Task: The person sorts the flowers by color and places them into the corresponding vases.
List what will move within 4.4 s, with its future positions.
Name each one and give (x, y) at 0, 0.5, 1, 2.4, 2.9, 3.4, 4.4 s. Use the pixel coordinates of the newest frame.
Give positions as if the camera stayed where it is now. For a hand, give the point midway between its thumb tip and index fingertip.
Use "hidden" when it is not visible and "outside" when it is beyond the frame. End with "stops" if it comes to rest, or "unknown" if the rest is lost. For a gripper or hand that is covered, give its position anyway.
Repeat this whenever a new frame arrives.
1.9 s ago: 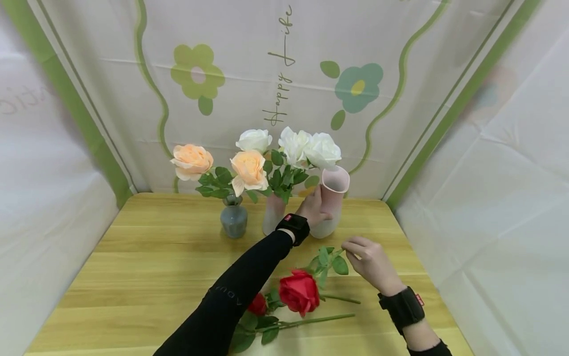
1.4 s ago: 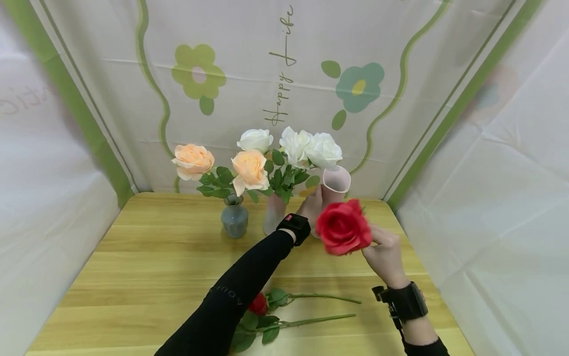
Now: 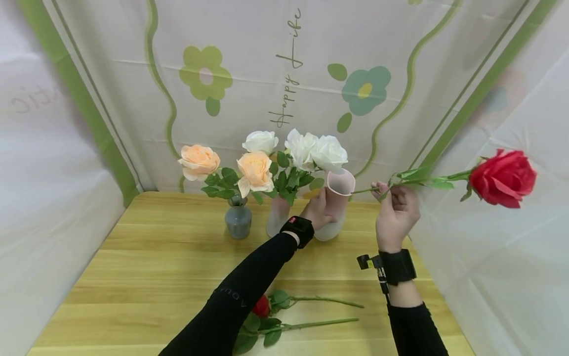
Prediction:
red rose: (467, 179) (397, 150) (351, 133) (349, 167) stops
right hand: (385, 186) (355, 180) (345, 178) (338, 231) (310, 277) (300, 302) (311, 296)

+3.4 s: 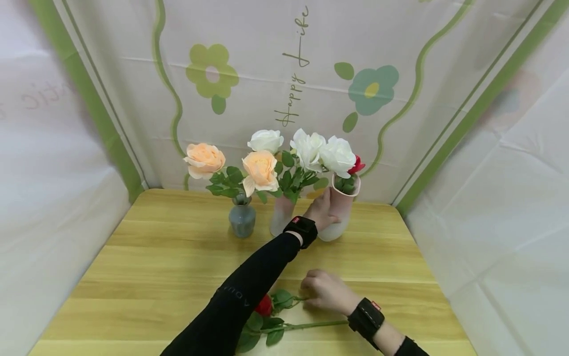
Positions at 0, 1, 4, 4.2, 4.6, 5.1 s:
red rose: (284, 300) (293, 299) hidden (376, 204) (359, 184) (349, 192)
right hand: (304, 303) (314, 297) unknown

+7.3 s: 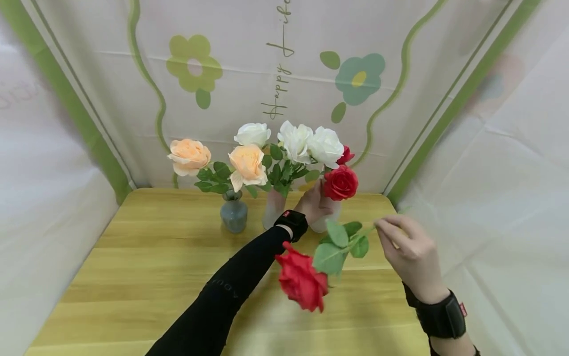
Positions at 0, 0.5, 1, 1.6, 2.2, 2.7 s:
red rose: (324, 262) (444, 276) (478, 197) (403, 133) (338, 131) (334, 130)
right hand: (380, 226) (386, 198) (379, 184) (357, 175) (347, 175) (355, 186)

